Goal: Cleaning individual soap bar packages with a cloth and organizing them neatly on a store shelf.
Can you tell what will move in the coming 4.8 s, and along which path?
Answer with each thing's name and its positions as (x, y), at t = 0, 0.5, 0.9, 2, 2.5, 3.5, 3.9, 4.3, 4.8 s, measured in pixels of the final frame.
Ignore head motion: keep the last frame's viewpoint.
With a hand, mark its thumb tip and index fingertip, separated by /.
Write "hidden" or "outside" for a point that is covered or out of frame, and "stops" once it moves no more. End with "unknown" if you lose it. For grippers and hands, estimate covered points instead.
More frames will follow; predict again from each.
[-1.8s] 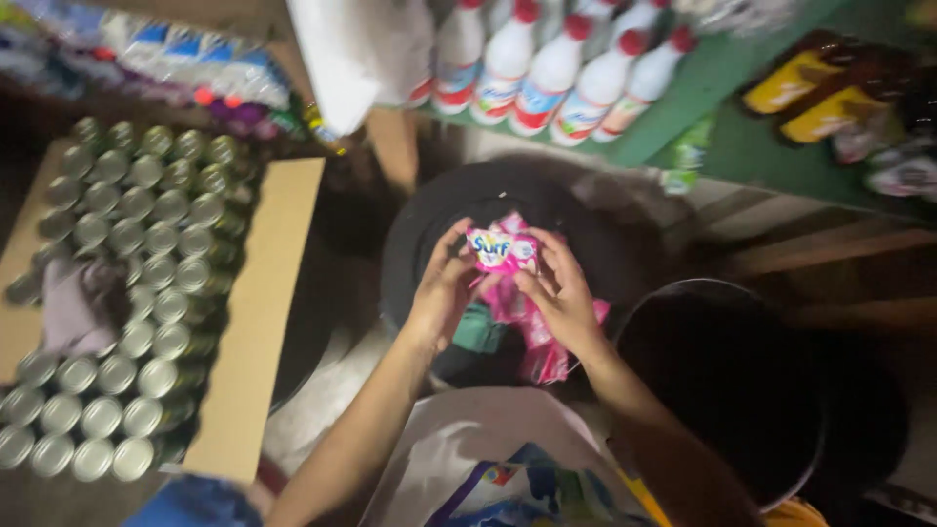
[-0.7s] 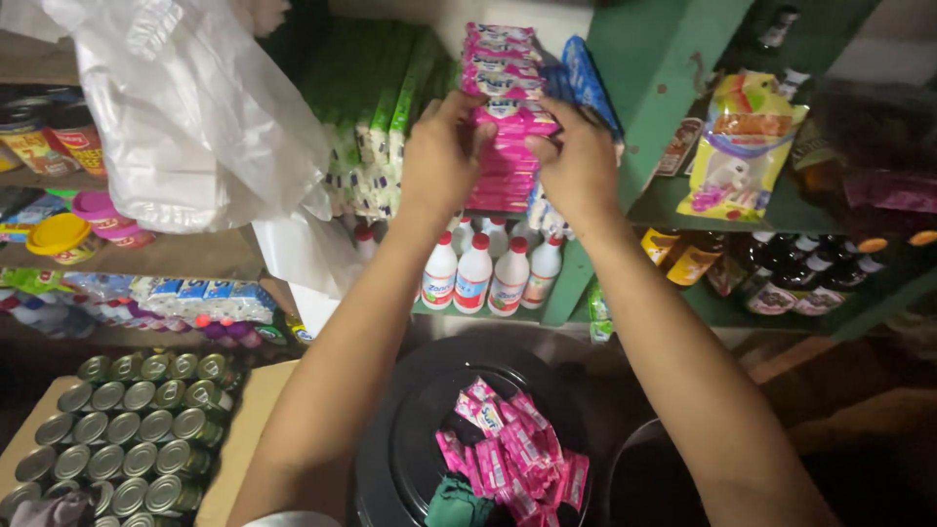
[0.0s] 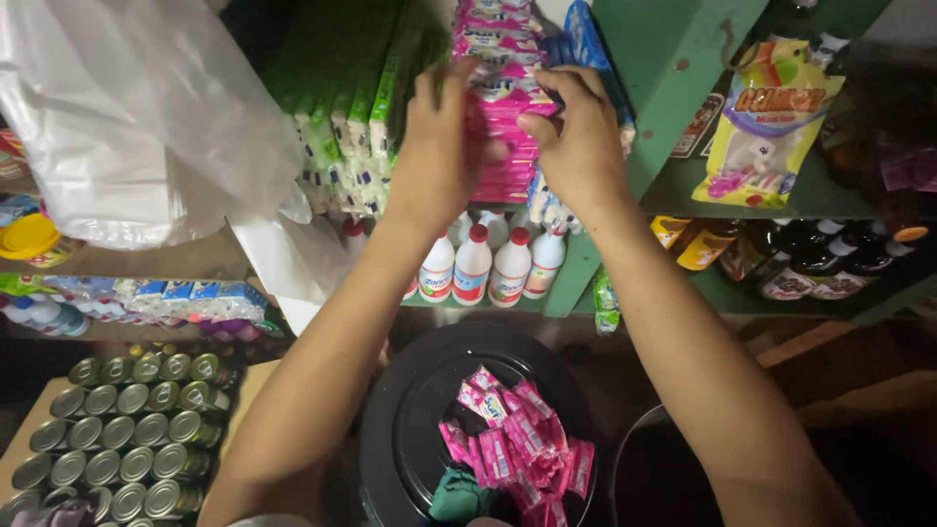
green cloth: (460, 498) (460, 498) (460, 498) (460, 498) (459, 472) (544, 434) (507, 446) (487, 378) (481, 425)
pink Surf soap bar: (454, 441) (454, 441) (454, 441) (454, 441) (454, 441) (448, 422) (446, 404) (484, 411) (473, 392)
left hand: (488, 156)/(484, 72) (471, 138)/(509, 68) (479, 142)/(523, 79) (433, 493)/(420, 435) outside/(435, 512) (451, 430)/(439, 433) (435, 399)/(451, 396) (468, 400)/(499, 395) (456, 400)/(491, 398)
right hand: (532, 125)/(537, 79) (529, 128)/(537, 80) (533, 149)/(536, 81) (498, 455)/(491, 439) (474, 518)/(466, 456) (578, 406)/(551, 418) (513, 414)/(513, 429) (482, 380)/(501, 359) (474, 425)/(490, 398)

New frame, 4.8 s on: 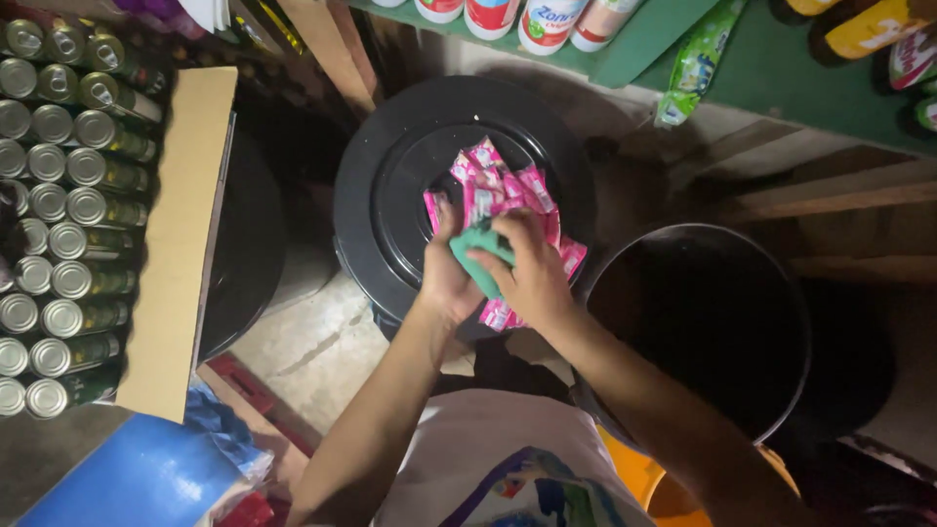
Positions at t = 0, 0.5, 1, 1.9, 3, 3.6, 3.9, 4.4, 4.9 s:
green cloth: (480, 256) (505, 240) (520, 204) (505, 213) (523, 210) (409, 281) stops
pink Surf soap bar: (480, 212) (499, 202) (494, 239) (473, 244) (443, 248) (310, 232) (316, 236) (483, 234) hidden
left hand: (449, 209)/(495, 216) (474, 202)/(488, 187) (476, 203)/(513, 215) (476, 212)/(495, 225) (456, 263)/(461, 194) (387, 270)/(342, 182) (385, 275)/(352, 193) (479, 241)/(515, 180) unknown
right hand: (468, 246)/(495, 218) (495, 233)/(526, 204) (505, 203)/(540, 175) (499, 206)/(529, 180) (514, 201)/(546, 179) (429, 280)/(424, 250) (425, 274)/(430, 248) (527, 225)/(543, 171) unknown

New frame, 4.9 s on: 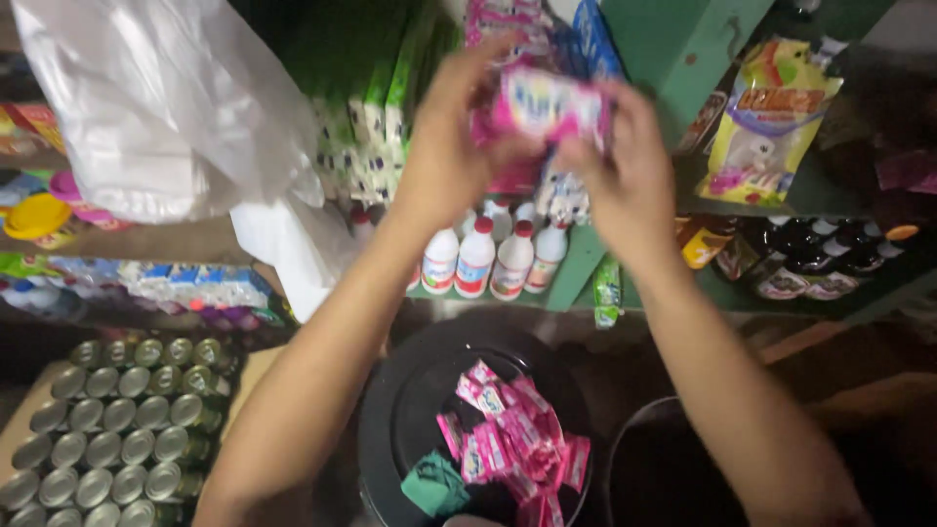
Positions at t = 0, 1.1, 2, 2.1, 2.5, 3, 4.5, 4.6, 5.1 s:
green cloth: (435, 485) (435, 485) (435, 485) (440, 458) (450, 452) (555, 451) (474, 386) (471, 404) (479, 359)
pink Surf soap bar: (549, 105) outside hidden hidden hidden hidden hidden hidden hidden
pink Surf soap bar: (451, 435) (451, 435) (451, 435) (451, 435) (451, 435) (460, 397) (469, 408) (479, 422) (472, 387)
left hand: (535, 150)/(517, 43) outside (408, 438)/(413, 418) (405, 465)/(410, 447) (403, 486)/(411, 472) (488, 410)/(477, 401) (436, 373)/(483, 374) (437, 374)/(482, 377) (439, 362)/(480, 362)
right hand: (564, 152)/(598, 84) outside (459, 448)/(447, 431) (461, 454)/(445, 434) (459, 462)/(458, 434) (557, 443)/(560, 432) (467, 384)/(478, 363) (463, 402)/(470, 375) (468, 359)/(482, 340)

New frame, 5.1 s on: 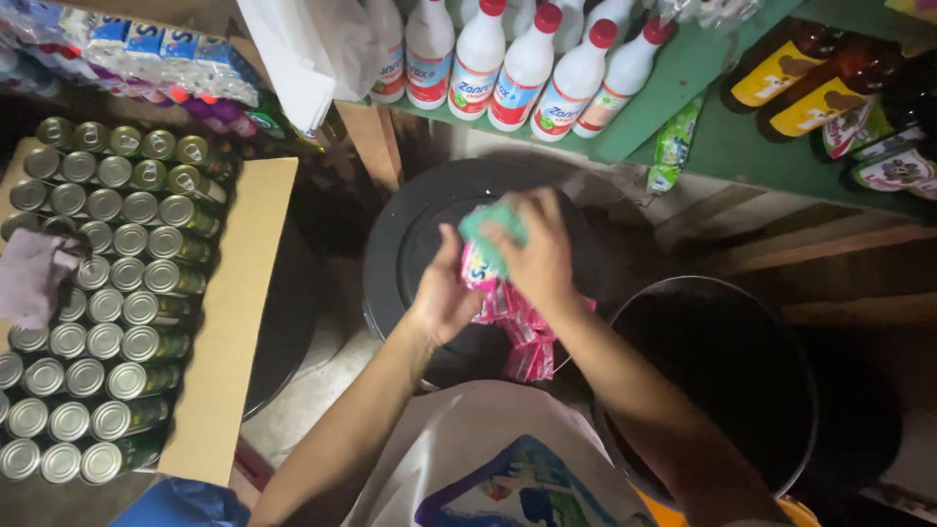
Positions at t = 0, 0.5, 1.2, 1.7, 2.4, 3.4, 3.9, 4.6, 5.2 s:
green cloth: (493, 231) (502, 239) (510, 242) (498, 213) (460, 299) stops
pink Surf soap bar: (479, 263) (485, 287) (488, 273) (443, 264) (386, 247) outside outside hidden hidden
left hand: (443, 227)/(492, 234) (471, 242)/(488, 236) (466, 214)/(503, 245) (425, 225)/(465, 242) (388, 264)/(387, 236) outside outside unknown
right hand: (479, 229)/(500, 209) (488, 235)/(502, 216) (493, 239)/(510, 213) (490, 209)/(508, 190) (459, 283)/(467, 256) outside outside unknown

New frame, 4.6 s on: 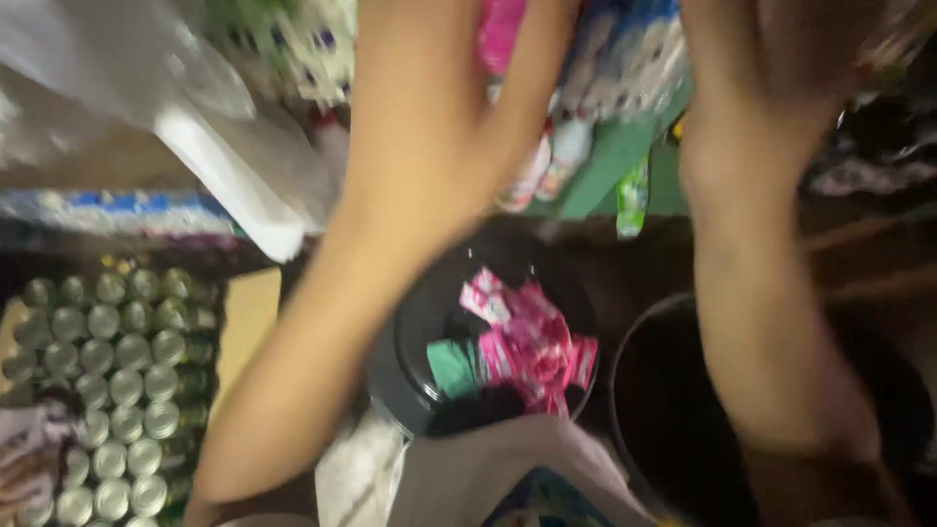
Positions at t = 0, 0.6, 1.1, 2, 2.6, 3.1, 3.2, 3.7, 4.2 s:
green cloth: (457, 367) (457, 367) (457, 367) (414, 349) (461, 333) (486, 290) (472, 310) (465, 343) (459, 357)
pink Surf soap bar: (496, 357) (502, 346) (491, 325) (422, 379) (450, 308) (483, 323) (477, 337) (452, 297) (442, 300)

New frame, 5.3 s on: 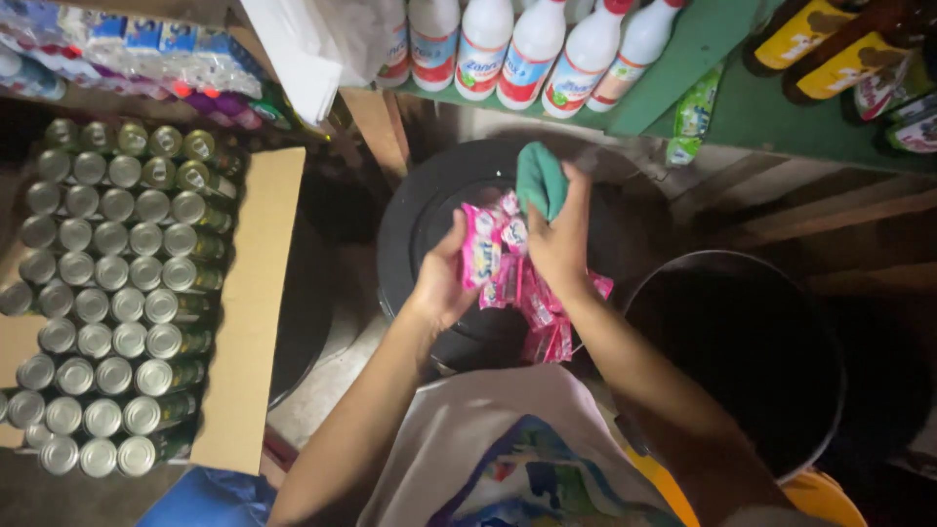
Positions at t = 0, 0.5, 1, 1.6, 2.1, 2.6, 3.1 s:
green cloth: (540, 180) (459, 276) (467, 288) stops
pink Surf soap bar: (480, 249) (405, 231) (516, 196) (739, 90) outside outside hidden
left hand: (455, 211)/(489, 210) (366, 201)/(406, 183) (504, 184)/(512, 162) (657, 183)/outside outside outside unknown
right hand: (527, 212)/(556, 168) (476, 303)/(480, 279) (595, 204)/(603, 164) (737, 180)/outside outside outside outside

